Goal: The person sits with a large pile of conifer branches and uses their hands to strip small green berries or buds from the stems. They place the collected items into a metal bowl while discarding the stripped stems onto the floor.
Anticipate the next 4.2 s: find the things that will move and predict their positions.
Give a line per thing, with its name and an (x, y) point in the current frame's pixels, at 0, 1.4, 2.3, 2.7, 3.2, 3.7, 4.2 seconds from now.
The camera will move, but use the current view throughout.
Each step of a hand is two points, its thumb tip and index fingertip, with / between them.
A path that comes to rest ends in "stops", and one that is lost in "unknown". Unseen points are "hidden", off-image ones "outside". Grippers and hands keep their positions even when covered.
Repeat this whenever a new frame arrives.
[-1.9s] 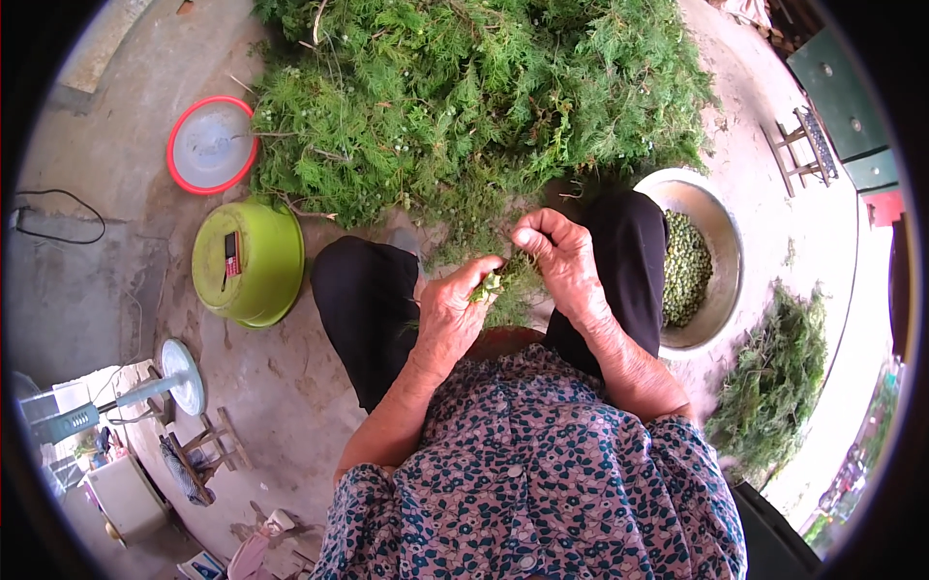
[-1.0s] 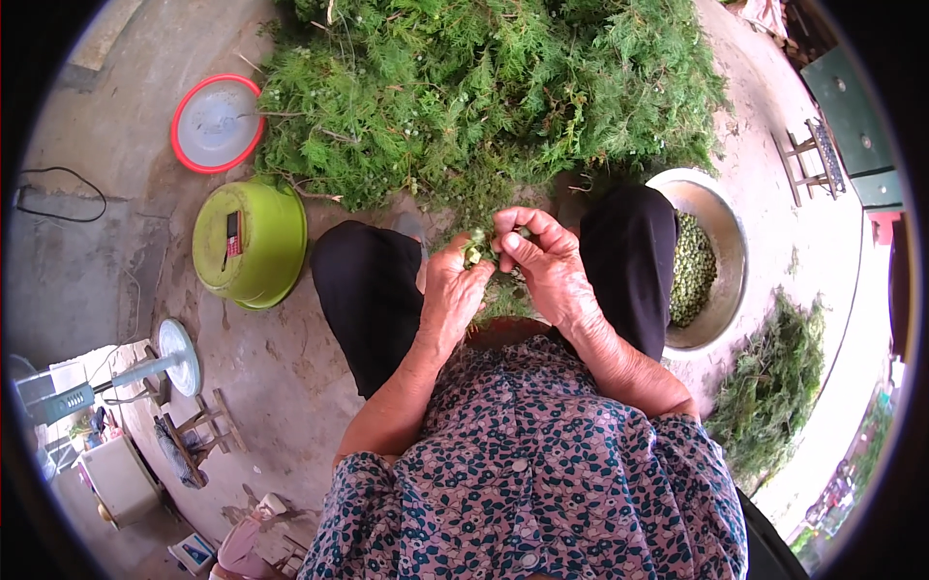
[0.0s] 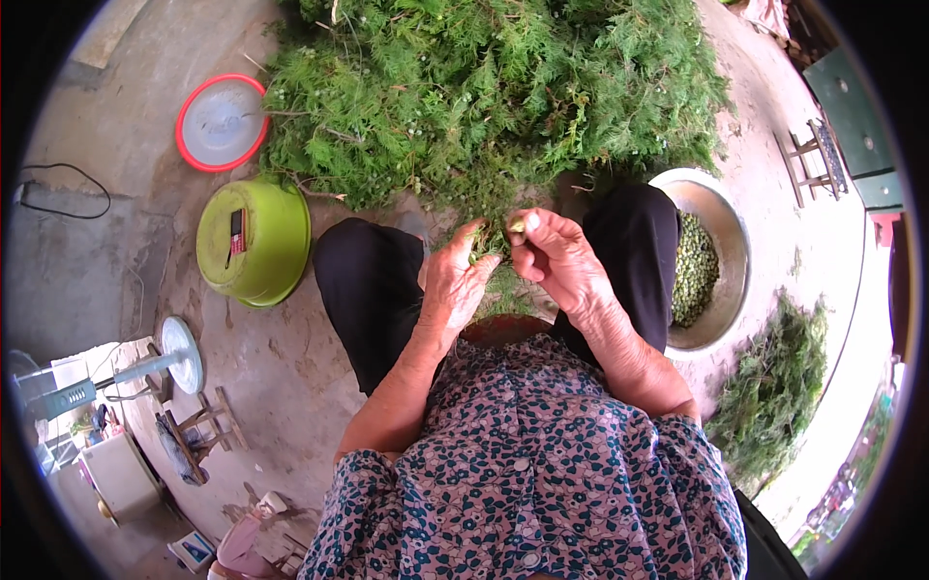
bunch of green conifer sprigs: (489, 239) (480, 233) (468, 249) (476, 217) (428, 190) (375, 164) (354, 151)
handful of small green berries: (518, 226) (583, 213) hidden hidden hidden hidden hidden
left hand: (492, 260)/(482, 226) (493, 241)/(479, 207) (497, 253)/(503, 192) (492, 232)/(481, 197) (430, 172)/(434, 163) (361, 114)/(366, 118) (339, 103)/(353, 107)
right hand: (518, 228)/(509, 233) (598, 214)/(591, 203) (523, 262)/(520, 233) (691, 214)/(697, 196) (598, 157)/(598, 141) (564, 256)/(562, 260) (553, 312)/(552, 311)

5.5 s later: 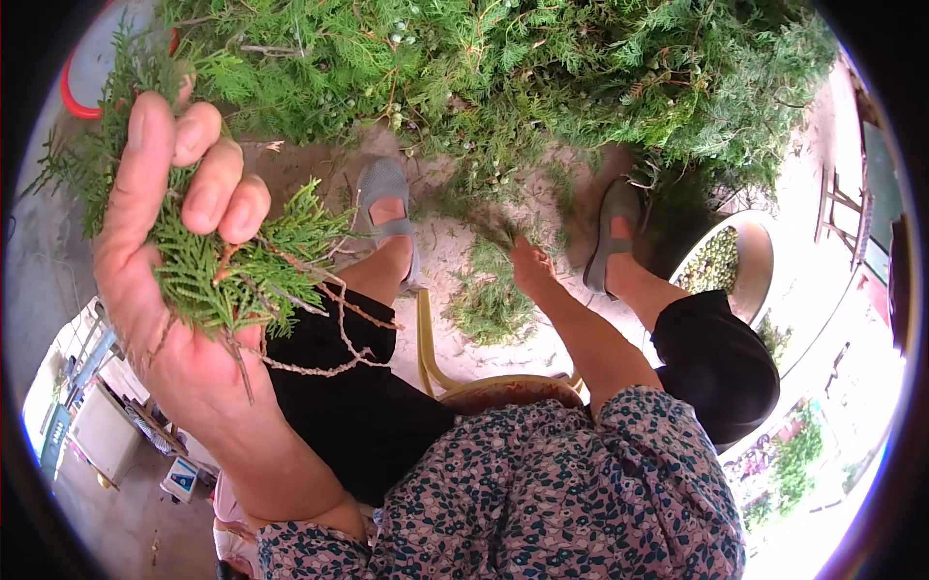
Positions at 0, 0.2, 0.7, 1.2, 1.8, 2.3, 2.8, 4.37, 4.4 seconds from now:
bunch of green conifer sprigs: (211, 246) (222, 250) (229, 251) (219, 239) (225, 251) (225, 258) (224, 247) (237, 236) (233, 235)
left hand: (142, 122)/(190, 91) (149, 115)/(203, 88) (156, 104)/(202, 108) (149, 109)/(206, 102) (156, 114)/(214, 91) (161, 116)/(239, 69) (146, 102)/(215, 82) (188, 70)/(222, 71) (175, 77)/(213, 73)
right hand: (521, 258)/(510, 240) (524, 222)/(524, 217) (526, 185)/(526, 180) (508, 192)/(511, 186) (519, 190)/(521, 183) (546, 213)/(545, 204) (482, 193)/(478, 184) (666, 195)/(664, 195) (643, 192)/(642, 192)

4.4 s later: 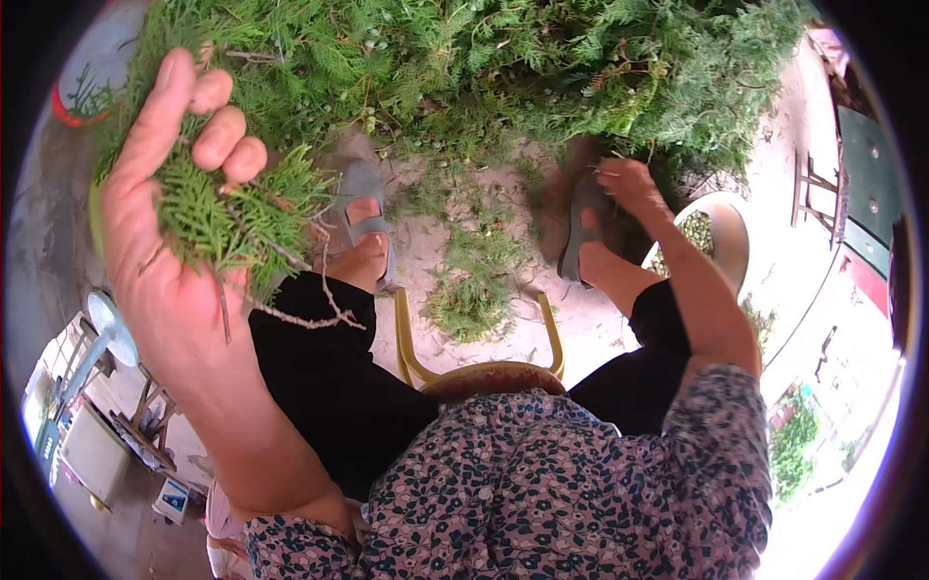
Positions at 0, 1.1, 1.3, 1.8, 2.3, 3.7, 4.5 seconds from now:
bunch of green conifer sprigs: (221, 199) (192, 224) (193, 224) (199, 216) (202, 212) (205, 230) (223, 180)
left hand: (185, 56)/(213, 58) (137, 119)/(197, 99) (131, 117)/(204, 89) (159, 83)/(225, 60) (162, 127)/(216, 79) (151, 108)/(219, 70) (180, 91)/(227, 72)
right hand: (612, 182)/(611, 182) (476, 200)/(475, 193) (471, 201)/(470, 190) (566, 182)/(562, 169) (579, 206)/(577, 197) (477, 220)/(476, 213) (636, 169)/(633, 160)

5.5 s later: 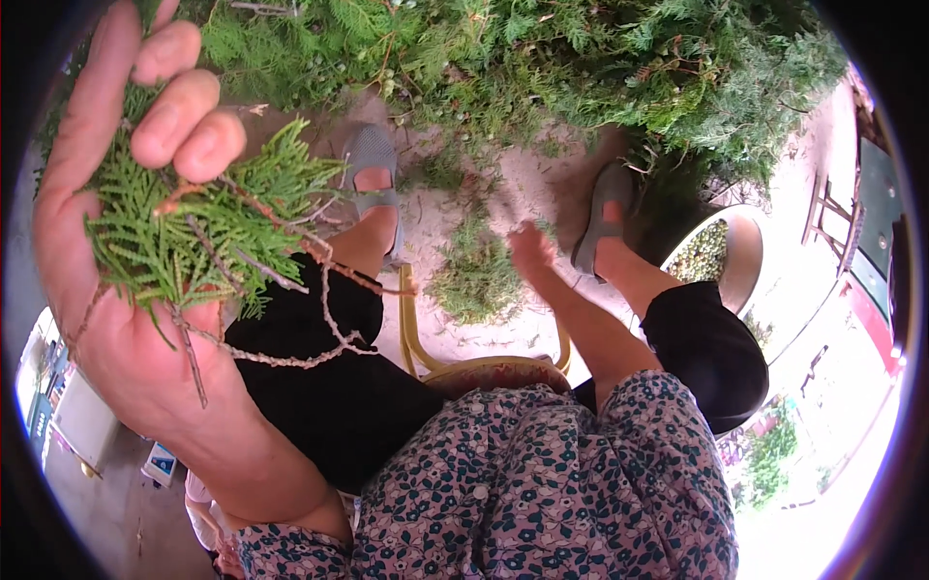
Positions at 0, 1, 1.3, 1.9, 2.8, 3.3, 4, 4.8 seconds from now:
bunch of green conifer sprigs: (189, 210) (165, 231) (138, 219) (116, 252) (127, 252) (136, 264) stops
left hand: (146, 132)/(206, 3) (104, 112)/(179, 30) unknown
right hand: (511, 239)/(516, 232) (519, 211)/(517, 210) (683, 198)/(683, 199) (456, 215)/(444, 192) (533, 155)/(530, 144) (505, 184)/(500, 180) (500, 155)/(501, 149) (492, 164)/(488, 152)

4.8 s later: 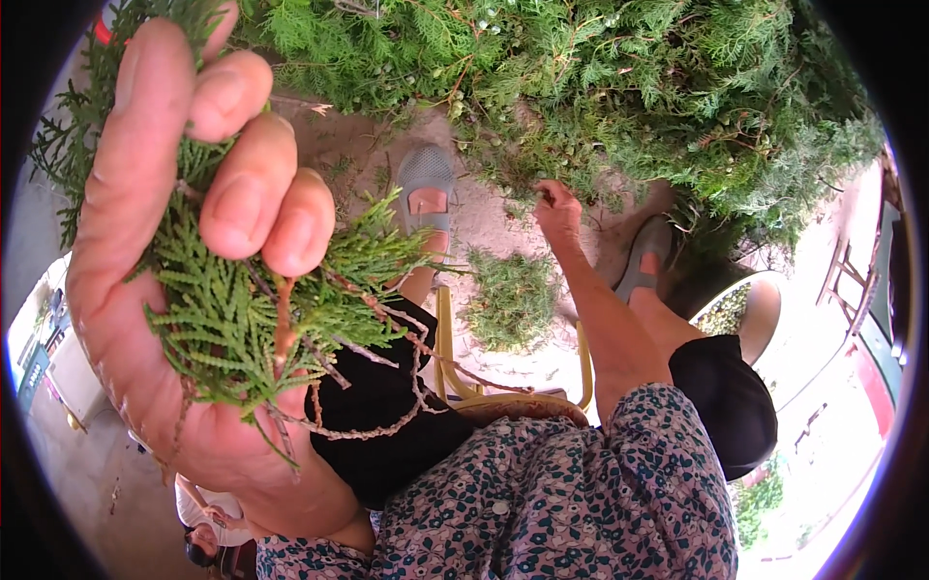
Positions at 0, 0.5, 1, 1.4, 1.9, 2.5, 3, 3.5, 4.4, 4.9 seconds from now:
bunch of green conifer sprigs: (247, 287) (250, 288) (248, 281) (235, 285) (291, 106) (257, 105) (166, 226) (253, 108) (125, 246) (134, 256)
left hand: (137, 78)/(238, 50) (138, 76)/(252, 39) (136, 83)/(247, 55) (129, 84)/(211, 98) (419, 145)/(380, 102) (360, 124)/(339, 89) (144, 134)/(179, 130) (347, 107)/(321, 86) (109, 175)/(139, 120) (115, 184)/(127, 131)
right hand: (542, 200)/(540, 187) (536, 205)/(536, 197) (509, 197)/(514, 187) (495, 180)/(501, 177) (515, 173)/(522, 170) (549, 180)/(547, 179) (497, 151)/(497, 134) (508, 137)/(510, 114) (498, 129)/(497, 125) (477, 159)/(474, 152)

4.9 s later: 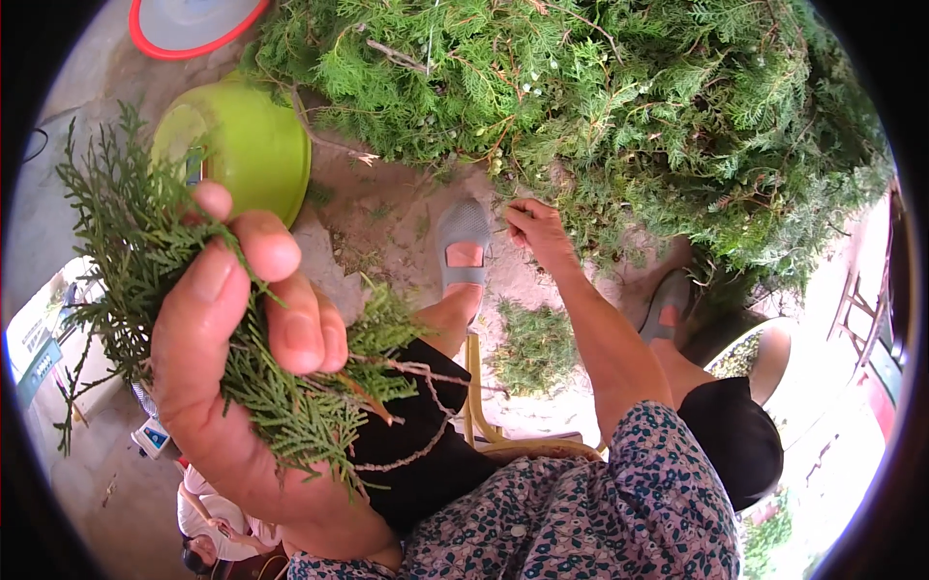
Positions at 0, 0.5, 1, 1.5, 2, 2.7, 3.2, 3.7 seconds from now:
bunch of green conifer sprigs: (239, 333) (294, 335) (296, 322) (309, 320) (290, 329) (290, 347) (298, 335) (292, 334)
left hand: (213, 258)/(217, 197) (259, 240)/(276, 193) (277, 249)/(288, 184) (303, 249)/(316, 184) (289, 249)/(303, 191) (273, 262)/(291, 192) (271, 256)/(284, 189) (260, 257)/(282, 194)
right hand: (511, 214)/(508, 207) (553, 220)/(545, 216) (546, 205)/(532, 192) (553, 201)/(533, 180) (547, 201)/(525, 178) (556, 214)/(549, 200) (556, 175)/(556, 166) (550, 189)/(546, 188)

